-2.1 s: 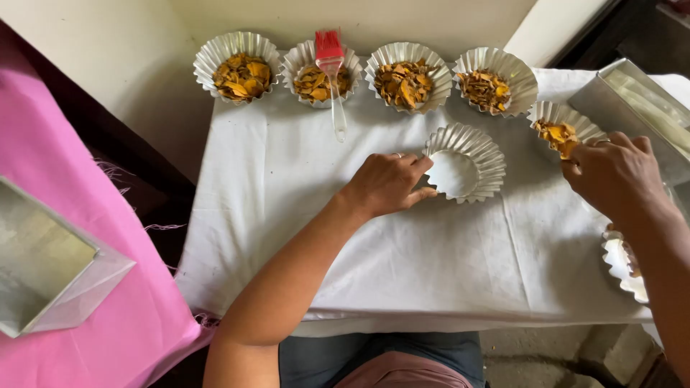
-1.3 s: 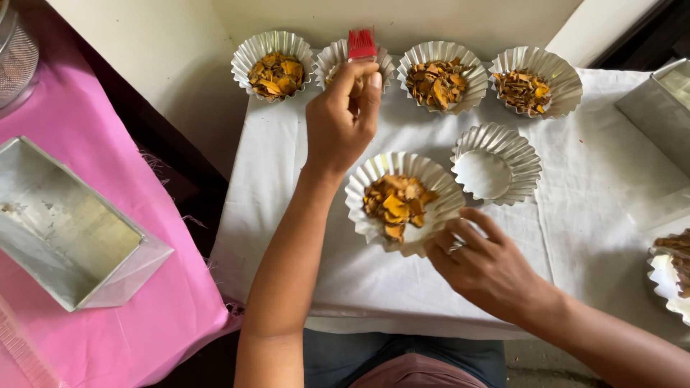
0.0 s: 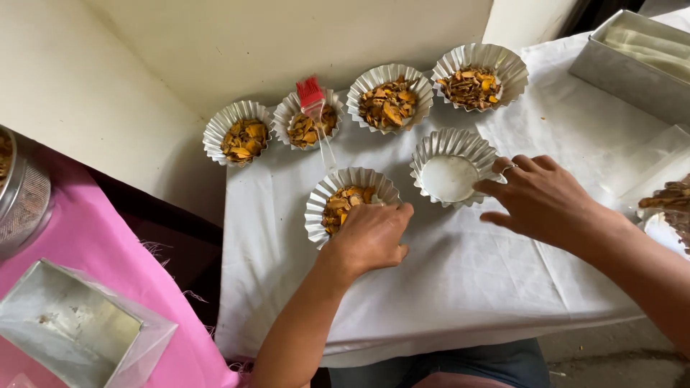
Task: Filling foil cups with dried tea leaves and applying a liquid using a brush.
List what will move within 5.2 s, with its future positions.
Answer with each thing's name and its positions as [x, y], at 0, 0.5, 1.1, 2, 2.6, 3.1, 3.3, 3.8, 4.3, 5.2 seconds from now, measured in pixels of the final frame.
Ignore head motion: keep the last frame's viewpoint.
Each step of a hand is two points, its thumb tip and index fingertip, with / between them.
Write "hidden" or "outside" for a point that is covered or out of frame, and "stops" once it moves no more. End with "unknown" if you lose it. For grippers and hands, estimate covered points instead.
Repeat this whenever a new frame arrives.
fluted metal cup of dried slices: [351, 205] [355, 183] [354, 189] stops
fluted metal cup: [455, 167] [453, 169] [438, 177] [441, 170] stops
red silicone brush with clear handle: [319, 123] [319, 123] [312, 99] [283, 175] [318, 189] [284, 178] [280, 179] [277, 177] [272, 174] [271, 220]
left hand: [403, 247]/[398, 225] [387, 224]/[393, 207] [310, 140]/[333, 124] [298, 171]/[298, 156] [356, 168]/[351, 157] [324, 157]/[312, 140] [318, 155]/[306, 139] [319, 153]/[305, 140] [311, 150]/[300, 139] [304, 192]/[294, 183]
right hand: [483, 219]/[475, 183] [509, 182]/[498, 191] [452, 178]/[439, 159] [377, 161]/[377, 165] [382, 160]/[380, 163] [410, 162]/[418, 157] [364, 200]/[361, 189] [360, 200]/[357, 197] [362, 208]/[365, 200] [428, 168]/[412, 159]

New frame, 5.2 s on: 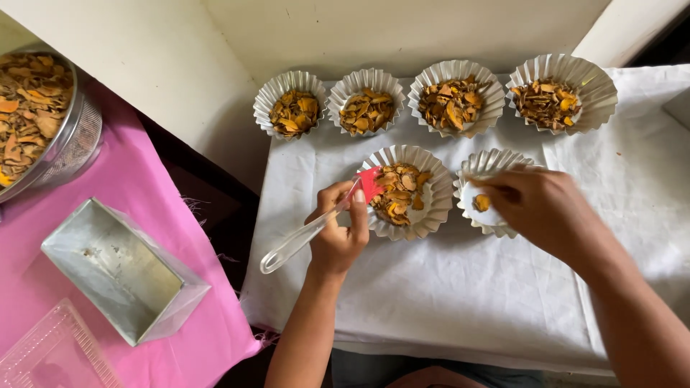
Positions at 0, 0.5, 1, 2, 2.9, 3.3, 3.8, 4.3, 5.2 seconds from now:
right hand: [488, 190]/[472, 177] [407, 216]/[409, 215] [392, 217]/[392, 209] [481, 197]/[477, 187] [392, 183]/[393, 178] [396, 188]/[395, 188] [481, 194]/[494, 201] [399, 179]/[399, 175] [402, 191]/[401, 178]

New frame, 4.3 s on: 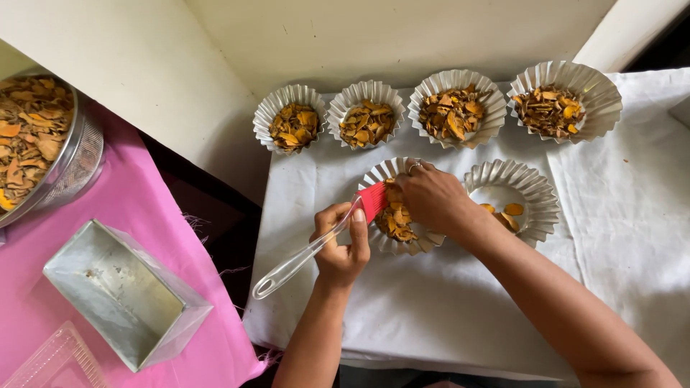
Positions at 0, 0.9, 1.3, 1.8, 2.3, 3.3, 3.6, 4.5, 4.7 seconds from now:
red silicone brush with clear handle: [322, 239] [327, 247] [350, 247] [332, 233] [328, 234] [331, 236] [330, 235] [328, 233] [324, 232]
left hand: [357, 212]/[349, 207] [365, 220]/[354, 214] [385, 221]/[378, 216] [368, 213]/[360, 206] [361, 209]/[354, 206] [365, 214]/[358, 208] [366, 214]/[358, 208] [361, 211]/[353, 205] [358, 206]/[351, 201]
right hand: [403, 192]/[403, 188] [406, 206]/[404, 192] [420, 200]/[412, 187] [484, 195]/[484, 179] [418, 220]/[415, 216] [551, 160]/[564, 164] [564, 192]/[551, 193] [482, 179]/[482, 164] [416, 202]/[414, 195]

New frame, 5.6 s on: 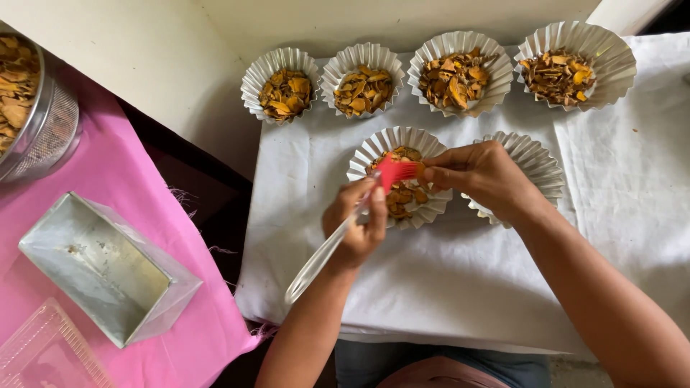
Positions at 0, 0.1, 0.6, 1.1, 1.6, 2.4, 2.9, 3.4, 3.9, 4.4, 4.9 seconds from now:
red silicone brush with clear handle: [346, 224] [346, 238] [333, 212] [342, 179] [319, 186] [343, 197] [327, 184] [324, 181] [323, 184] [344, 208] [333, 187]
dried orange slice: hidden hidden hidden hidden hidden hidden hidden hidden hidden [424, 168] [503, 163]
left hand: [378, 196]/[373, 189] [379, 205]/[371, 196] [370, 187]/[359, 176] [384, 151]/[371, 137] [350, 155]/[341, 148] [387, 175]/[380, 169] [367, 165]/[360, 155] [363, 155]/[357, 148] [365, 160]/[357, 151] [386, 181]/[379, 175] [372, 168]/[363, 155]
right hand: [424, 177]/[420, 169] [422, 174]/[418, 164] [505, 172]/[510, 158] [482, 213]/[489, 202] [435, 187]/[437, 179] [431, 172]/[425, 170] [486, 143]/[487, 146] [441, 169]/[442, 157] [433, 168]/[440, 166] [430, 167]/[435, 163] [518, 160]/[521, 167]

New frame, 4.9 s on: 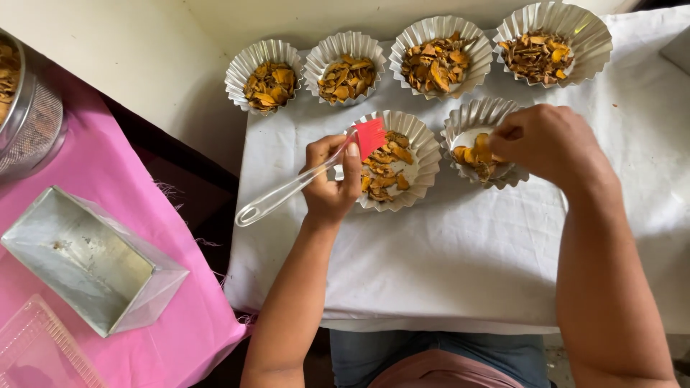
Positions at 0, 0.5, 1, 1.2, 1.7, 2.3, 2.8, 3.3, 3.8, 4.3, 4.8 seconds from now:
fluted metal cup: [485, 142] [487, 141] [499, 158] [522, 166] stops
red silicone brush with clear handle: [315, 172] [318, 147] [321, 145] [312, 147] [309, 152] [343, 186] [331, 174] [327, 172] [326, 172] [322, 190] [352, 188]
left hand: [352, 151]/[343, 140] [355, 138]/[350, 126] [357, 139]/[351, 131] [349, 139]/[344, 126] [344, 137]/[337, 126] [377, 157]/[376, 146] [367, 154]/[364, 141] [365, 149]/[360, 138] [363, 149]/[360, 138] [364, 167]/[357, 154] [395, 168]/[393, 156]
right hand: [496, 141]/[501, 149] [455, 174]/[484, 178] [462, 186]/[494, 197] [451, 142]/[462, 138] [415, 163]/[413, 156] [419, 160]/[415, 140] [488, 134]/[489, 125] [430, 162]/[436, 153] [414, 185]/[413, 175] [419, 153]/[421, 139] [426, 145]/[426, 131]

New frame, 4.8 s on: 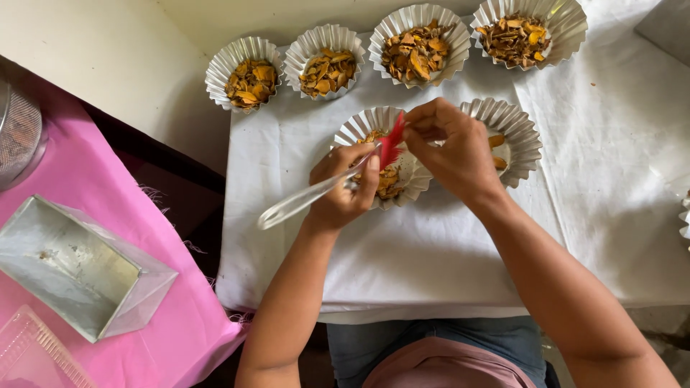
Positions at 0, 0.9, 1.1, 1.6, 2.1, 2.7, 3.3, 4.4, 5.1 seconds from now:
red silicone brush with clear handle: [334, 181] [303, 168] [304, 169] [314, 194] [308, 177] [304, 174] [306, 171] [302, 167] [302, 167]
left hand: [376, 159]/[373, 146] [341, 141]/[337, 132] [342, 142]/[338, 133] [348, 157]/[345, 148] [344, 148]/[337, 136] [341, 142]/[336, 133] stops
right hand: [407, 134]/[406, 120] [385, 186]/[392, 179] [387, 182]/[391, 178] [393, 143]/[397, 143] [487, 128]/[492, 120] [392, 200]/[397, 191] [388, 199]/[392, 189] [388, 179]/[390, 176] [381, 182]/[393, 182]

